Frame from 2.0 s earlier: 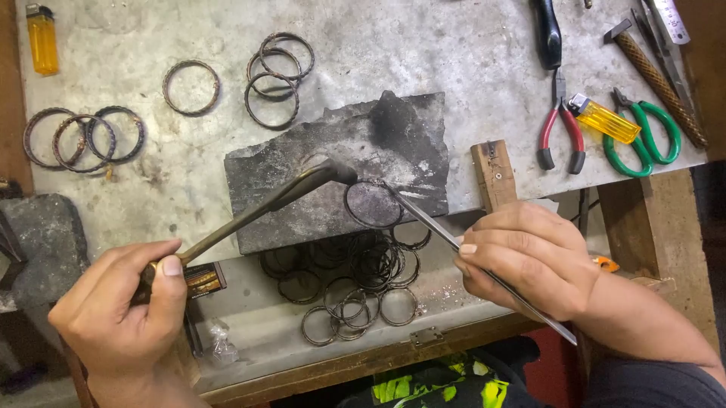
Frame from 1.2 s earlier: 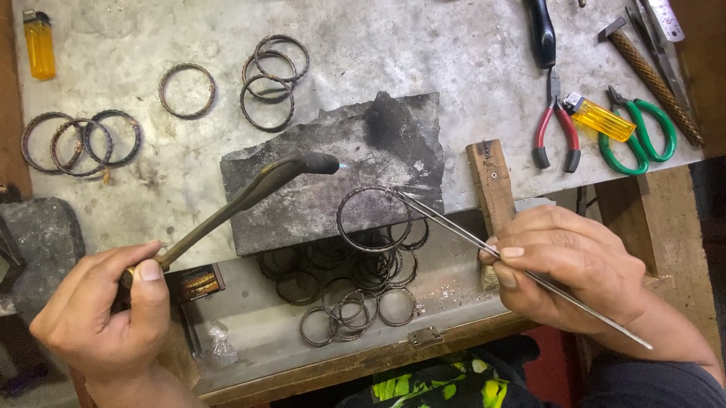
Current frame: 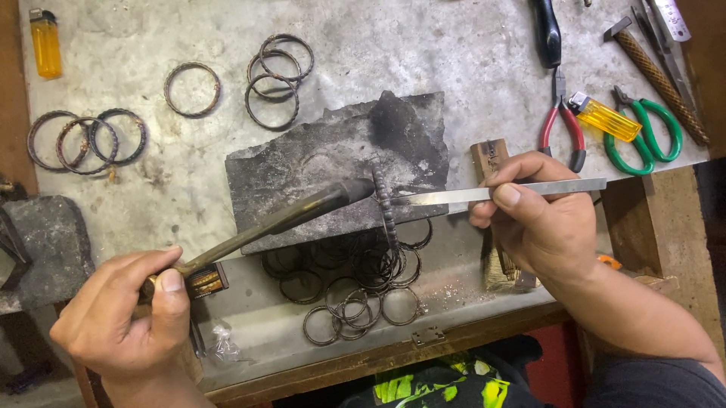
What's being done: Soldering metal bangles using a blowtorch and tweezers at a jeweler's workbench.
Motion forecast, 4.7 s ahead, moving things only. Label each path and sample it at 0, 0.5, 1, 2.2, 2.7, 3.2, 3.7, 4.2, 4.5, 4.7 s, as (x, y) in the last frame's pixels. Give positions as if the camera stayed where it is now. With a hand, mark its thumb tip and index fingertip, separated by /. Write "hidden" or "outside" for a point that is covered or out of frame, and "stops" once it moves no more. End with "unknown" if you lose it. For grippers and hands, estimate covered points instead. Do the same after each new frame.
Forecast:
blowtorch: (259, 231) (246, 229) (236, 214) (250, 205) (241, 199) (245, 206) (235, 198) stops
long metal tweezers: (499, 193) (505, 203) (503, 195) (487, 210) (493, 189) (487, 203) (497, 164) (504, 171) (504, 176) (506, 176)
dark metal bangle: (386, 210) (394, 236) (371, 189) (372, 188) (371, 184) (369, 187) (376, 176) (417, 203) (436, 212) (436, 216)
left hand: (166, 268)/(173, 251) (154, 271)/(162, 252) (147, 264)/(157, 248) (169, 256)/(174, 242) (159, 254)/(164, 241) (163, 254)/(170, 242) (150, 257)/(159, 242) stops
right hand: (501, 192)/(497, 186) (510, 205)/(505, 193) (479, 196)/(485, 179) (460, 207)/(469, 193) (473, 183)/(475, 174) (462, 204)/(472, 188) (481, 162)/(476, 156) (512, 163)/(506, 160) (513, 167)/(505, 165) (516, 169)/(509, 167)

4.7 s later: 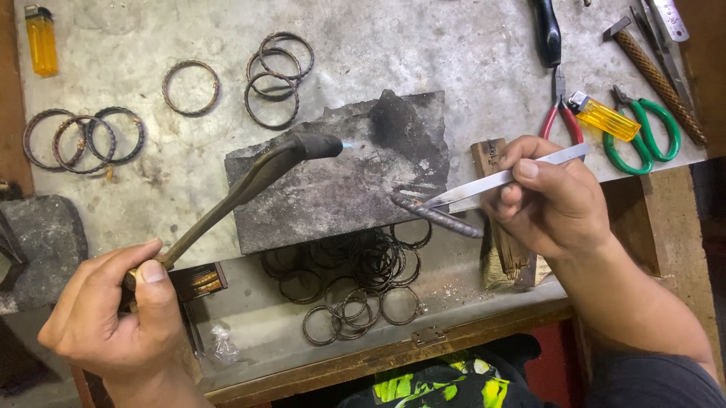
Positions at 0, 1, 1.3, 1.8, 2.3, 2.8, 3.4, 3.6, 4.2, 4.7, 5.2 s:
blowtorch: (231, 202) (221, 198) (243, 215) (252, 227) (123, 162) (69, 145) (150, 160) (222, 191) (256, 205) stops
long metal tweezers: (507, 176) (471, 226) (475, 240) (474, 223) (508, 238) (359, 62) (487, 136) (481, 197) (471, 211) (467, 219) (461, 221)
dark metal bangle: (437, 215) (391, 183) (375, 172) (375, 172) (382, 266) hidden hidden hidden hidden hidden hidden
dark metal bangle: (272, 101) (272, 101) (272, 101) (272, 101) (272, 101) (272, 101) (337, 169) (351, 191) stops
left hand: (147, 261)/(155, 246) (136, 259)/(147, 244) (154, 258)/(168, 248) (163, 263)/(171, 252) (66, 262)/(84, 244) (41, 267)/(57, 248) (82, 260)/(102, 243) (135, 255)/(151, 241) (170, 250)/(183, 243) stops
right hand: (517, 168)/(509, 166) (451, 231)/(456, 228) (443, 243)/(449, 226) (456, 229)/(460, 211) (489, 250)/(481, 241) (333, 68)/(340, 55) (440, 133)/(447, 127) (452, 200)/(457, 181) (454, 214)/(462, 199) (447, 218)/(455, 206) (446, 222)/(450, 211)

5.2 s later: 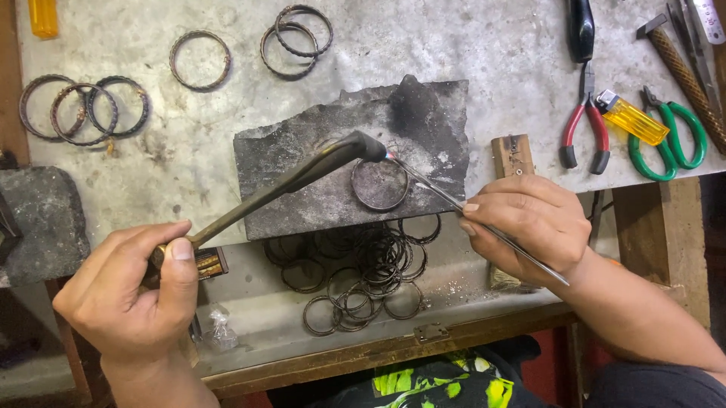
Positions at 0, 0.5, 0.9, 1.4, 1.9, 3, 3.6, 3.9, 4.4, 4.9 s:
blowtorch: (265, 196) (272, 197) (266, 195) (268, 194) (264, 192) (245, 217) (265, 224) (255, 217) (267, 219) (258, 224)
long metal tweezers: (481, 221) (483, 221) (484, 219) (484, 219) (497, 226) (489, 225) (482, 226) (488, 208) (488, 194) (509, 217)
dark metal bangle: (379, 182) (379, 182) (379, 182) (379, 182) (379, 182) (379, 182) (379, 182) (384, 175) (389, 171) (392, 171)
left hand: (177, 236)/(187, 227) (187, 233)/(194, 225) (179, 234)/(187, 225) (185, 233)/(193, 224) (180, 231)/(188, 223) (145, 253)/(157, 245) (178, 249)/(186, 247) (165, 248)/(174, 245) (178, 248)/(187, 246) (159, 256)/(166, 244)
right hand: (464, 221)/(470, 209) (466, 221)/(472, 207) (466, 220)/(473, 206) (465, 219)/(473, 207) (465, 220)/(477, 205) (470, 233)/(474, 217) (461, 233)/(465, 218) (472, 216)/(473, 198) (480, 199)/(472, 186) (488, 221)/(491, 206)

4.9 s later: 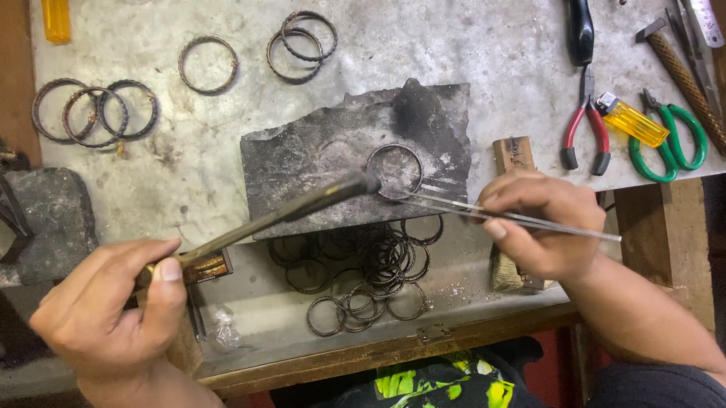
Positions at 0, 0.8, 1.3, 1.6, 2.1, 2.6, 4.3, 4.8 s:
blowtorch: (263, 223) (265, 233) (262, 231) (262, 229) (267, 227) (261, 224) (87, 120) (93, 126)
long metal tweezers: (510, 216) (495, 226) (495, 224) (496, 224) (496, 224) (494, 224) hidden hidden
left hand: (166, 253)/(173, 242) (166, 259)/(174, 244) (167, 258)/(173, 244) (167, 256)/(174, 242) (172, 253)/(178, 242) (166, 253)/(172, 242) (43, 244)/(57, 227) (47, 240)/(64, 222)
right hand: (490, 221)/(493, 206) (476, 226)/(480, 218) stops

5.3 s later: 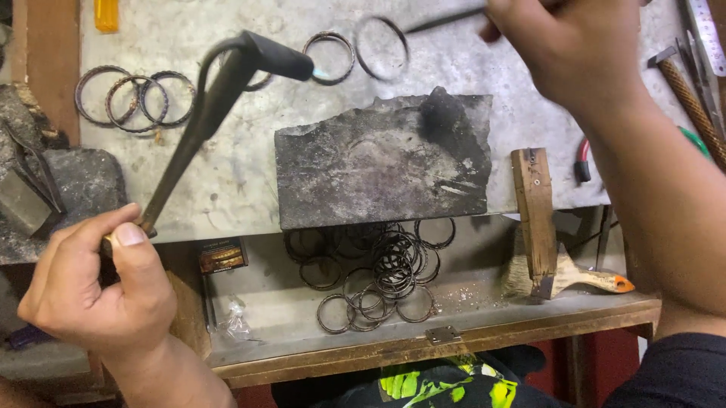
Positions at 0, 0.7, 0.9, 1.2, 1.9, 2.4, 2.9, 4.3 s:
blowtorch: (193, 136) (323, 180) (327, 178) (324, 178) (334, 180) (324, 186) (320, 185) (326, 184)
long metal tweezers: hidden (546, 163) (541, 162) (544, 162) (549, 154) (526, 211) (518, 229) (515, 221)
dark metal bangle: (372, 95) (411, 173) stops
left hand: (121, 223)/(136, 211) (248, 217)/(248, 208) (253, 213)/(252, 206) (250, 213)/(250, 206) (262, 210)/(261, 207) (245, 218)/(248, 210) (241, 218)/(246, 210) (249, 215)/(252, 209)

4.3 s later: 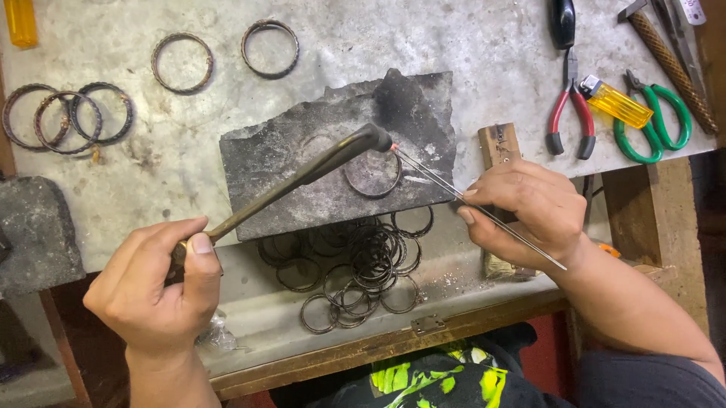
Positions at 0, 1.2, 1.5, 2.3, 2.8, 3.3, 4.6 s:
blowtorch: (281, 188) (279, 184) (280, 187) (250, 175) (231, 173) (252, 199) (279, 209)
long metal tweezers: (481, 209) (481, 208) (484, 206) (495, 190) (527, 171) (482, 206) (487, 202)
dark metal bangle: (372, 170) (372, 170) (372, 170) (375, 172) (378, 166) (383, 158) (383, 158)
left hand: (196, 233)/(204, 224) (194, 233)/(201, 223) (199, 234)/(205, 224) (172, 233)/(178, 220) (153, 235)/(164, 222) (162, 242)/(175, 235) (194, 244)/(200, 239)
right hand: (459, 204)/(470, 195) (460, 208)/(472, 194) (462, 209)/(475, 195) (474, 193)/(478, 179) (505, 167)/(515, 154) (460, 215)/(463, 195) (464, 208)/(466, 189)

